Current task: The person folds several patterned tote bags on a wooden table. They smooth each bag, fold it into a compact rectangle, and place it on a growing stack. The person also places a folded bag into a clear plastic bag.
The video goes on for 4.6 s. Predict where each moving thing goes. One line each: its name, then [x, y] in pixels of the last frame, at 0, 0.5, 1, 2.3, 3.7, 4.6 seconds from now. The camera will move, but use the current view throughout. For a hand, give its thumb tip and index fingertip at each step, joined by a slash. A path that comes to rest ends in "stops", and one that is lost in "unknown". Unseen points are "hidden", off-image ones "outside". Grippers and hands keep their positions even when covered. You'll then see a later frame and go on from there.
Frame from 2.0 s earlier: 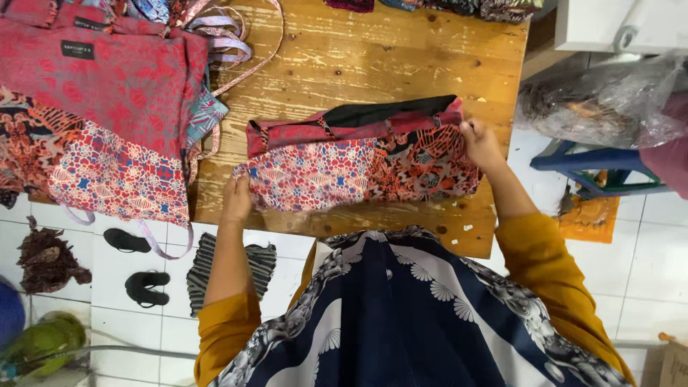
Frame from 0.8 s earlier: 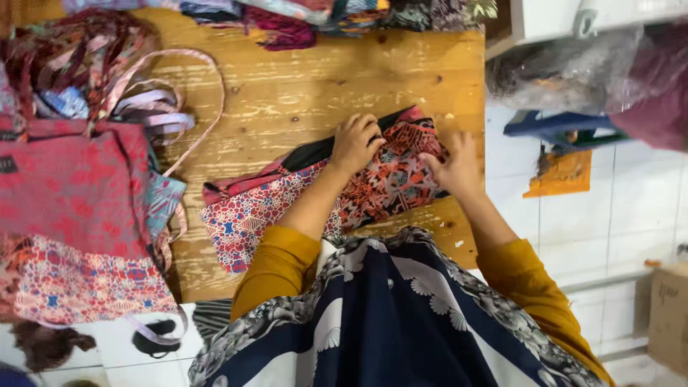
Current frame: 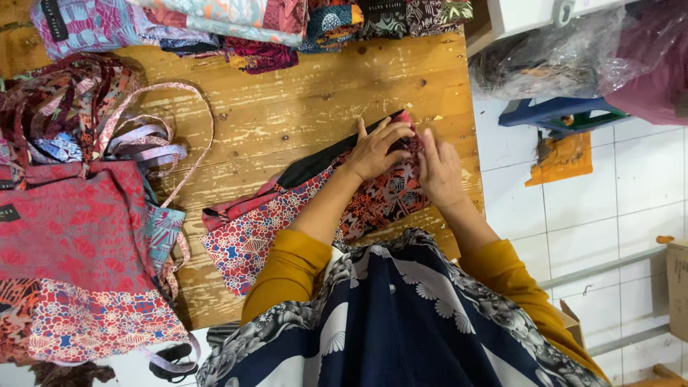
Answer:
red patchwork tote bag with floral and orange panels: [317, 199] [316, 202] [326, 196] [340, 200] [297, 209] [289, 202]
left hand: [408, 158]/[411, 136] [406, 159]/[397, 155] [403, 126]/[391, 124] [256, 215]/[247, 214] [253, 309]/[255, 313] [298, 289]/[293, 289]
right hand: [416, 152]/[414, 133] [430, 140]/[432, 129] [431, 145]/[432, 143] [392, 123]/[388, 115] [293, 191]/[276, 164] [359, 289]/[338, 273]

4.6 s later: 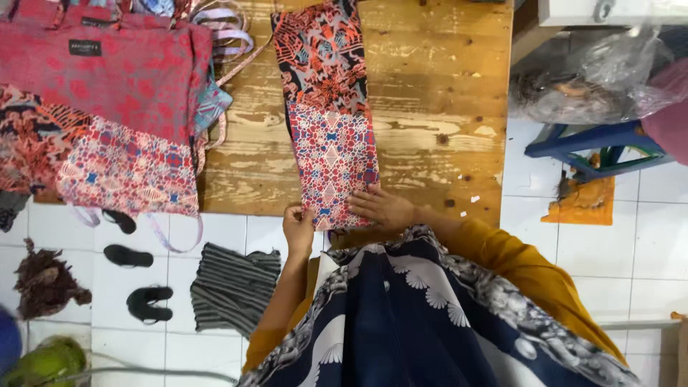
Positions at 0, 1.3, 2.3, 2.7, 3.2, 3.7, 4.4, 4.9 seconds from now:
red patchwork tote bag with floral and orange panels: [328, 116] [329, 106] [326, 105] [328, 105] [341, 107] [360, 119] [357, 131] [344, 124]
left hand: [312, 206]/[306, 207] [318, 178]/[308, 164] [322, 167]/[309, 170] [327, 173]/[314, 159] [316, 150]/[304, 144] [324, 153]/[309, 152] [323, 161]/[311, 168] [325, 165]/[338, 146]
right hand: [369, 223]/[352, 203] [373, 142]/[370, 139] [369, 155]/[376, 138] [379, 173]/[372, 157] [371, 137]/[379, 117] [375, 152]/[379, 142] [387, 168]/[388, 161] [377, 142]/[380, 133]

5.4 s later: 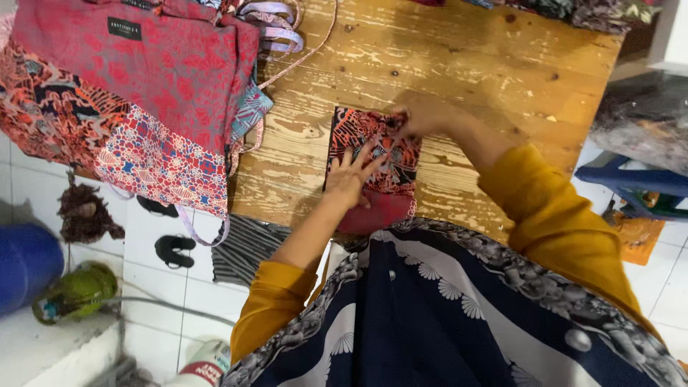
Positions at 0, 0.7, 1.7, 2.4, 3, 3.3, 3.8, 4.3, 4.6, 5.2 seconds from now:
red patchwork tote bag with floral and orange panels: [373, 172] [372, 184] [361, 188] [366, 201] [348, 206] [375, 195] [389, 214] [412, 222] [418, 202] [414, 197]
left hand: [364, 209]/[383, 155] [365, 193]/[365, 169] [367, 190]/[363, 169] [339, 196]/[340, 192] [335, 210]/[327, 188] [338, 224]/[342, 225] [365, 224]/[358, 191] [380, 229]/[391, 216] [394, 218]/[392, 197] [405, 186]/[403, 170]
right hand: [396, 143]/[389, 120] [391, 184]/[383, 162] [391, 183]/[376, 162] [381, 243]/[377, 218] [386, 226]/[384, 194] [395, 203]/[395, 186] [411, 198]/[399, 180] [438, 237]/[448, 218] [438, 213]/[437, 197] [444, 190]/[440, 175]

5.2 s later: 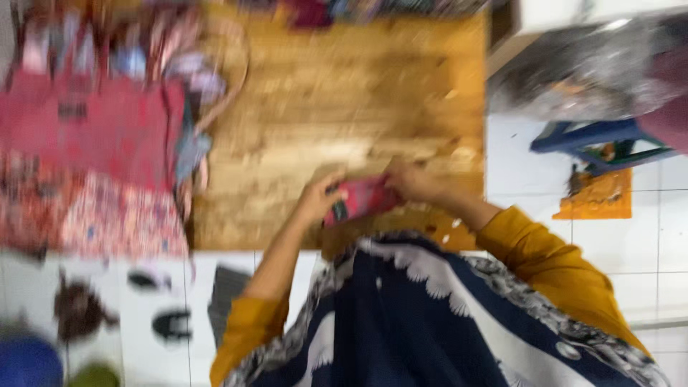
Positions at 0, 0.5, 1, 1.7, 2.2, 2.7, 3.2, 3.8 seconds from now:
red patchwork tote bag with floral and orange panels: [363, 199] [393, 185] [419, 148] [379, 122] [361, 117] [337, 139] [293, 162] [308, 166]
folded red patchwork tote bag with black label: hidden outside outside outside outside outside [408, 93] [344, 127]
left hand: [351, 191]/[348, 178] [383, 172]/[386, 157] [390, 124]/[387, 114] [371, 105]/[367, 96] [353, 106]/[351, 100] [326, 123]/[319, 112] [313, 154]/[290, 134] [306, 165]/[288, 166]
right hand: [386, 186]/[382, 175] [404, 186]/[392, 169] [424, 144]/[418, 132] outside outside [463, 34]/[449, 10] [443, 115]/[435, 89] [374, 133]/[376, 117]

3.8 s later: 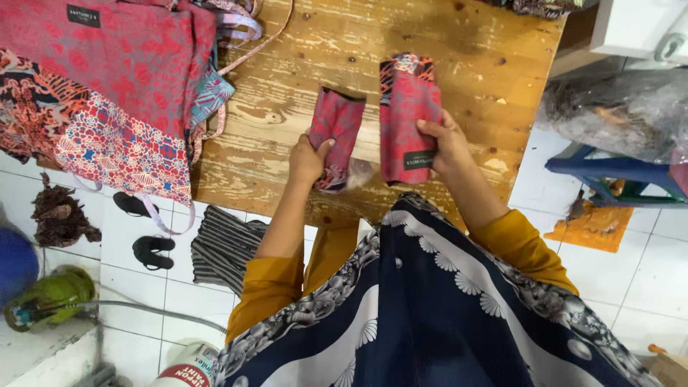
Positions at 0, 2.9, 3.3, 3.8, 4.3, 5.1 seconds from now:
red patchwork tote bag with floral and orange panels: [334, 140] [360, 131] [360, 136] [360, 128] stops
folded red tote bag with orange and black panel: hidden hidden outside [461, 91] [464, 97] [477, 134]
left hand: [333, 139]/[313, 134] [390, 160]/[369, 128] [387, 161]/[368, 130] [387, 156]/[367, 126] [383, 159]/[369, 134] [429, 169]/[441, 157]

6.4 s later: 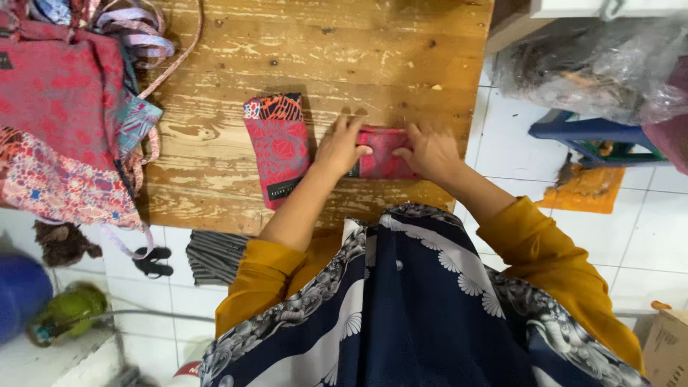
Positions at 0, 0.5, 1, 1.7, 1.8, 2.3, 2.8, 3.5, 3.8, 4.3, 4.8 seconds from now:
red patchwork tote bag with floral and orange panels: [277, 148] [277, 148] [277, 148] [277, 148] [277, 148] [277, 148] [277, 148] [277, 148] [285, 150] [264, 132] [244, 122]
folded red tote bag with orange and black panel: [385, 153] [389, 174] [374, 149] [322, 133] [324, 141] [324, 141] [324, 141] hidden hidden hidden hidden
folded red tote bag with black label: hidden hidden hidden hidden hidden outside [351, 117] [325, 140] [335, 144] [304, 123] [295, 112]
left hand: [371, 150]/[363, 115] [363, 160]/[373, 142] [322, 170]/[320, 148] [318, 190]/[308, 148] [318, 190]/[308, 148] [315, 189]/[305, 149] [295, 155]/[286, 111] [307, 170]/[303, 161] [281, 154]/[250, 126] [266, 136]/[237, 112] [274, 131]/[257, 99]
right hand: [398, 151]/[411, 127] [402, 173]/[407, 160] [372, 152]/[373, 133] [320, 147]/[337, 108] [337, 109]/[355, 63] outside [365, 131]/[361, 124] [332, 139]/[336, 118] [334, 143]/[358, 105] [295, 137]/[297, 97] [280, 124]/[271, 89]

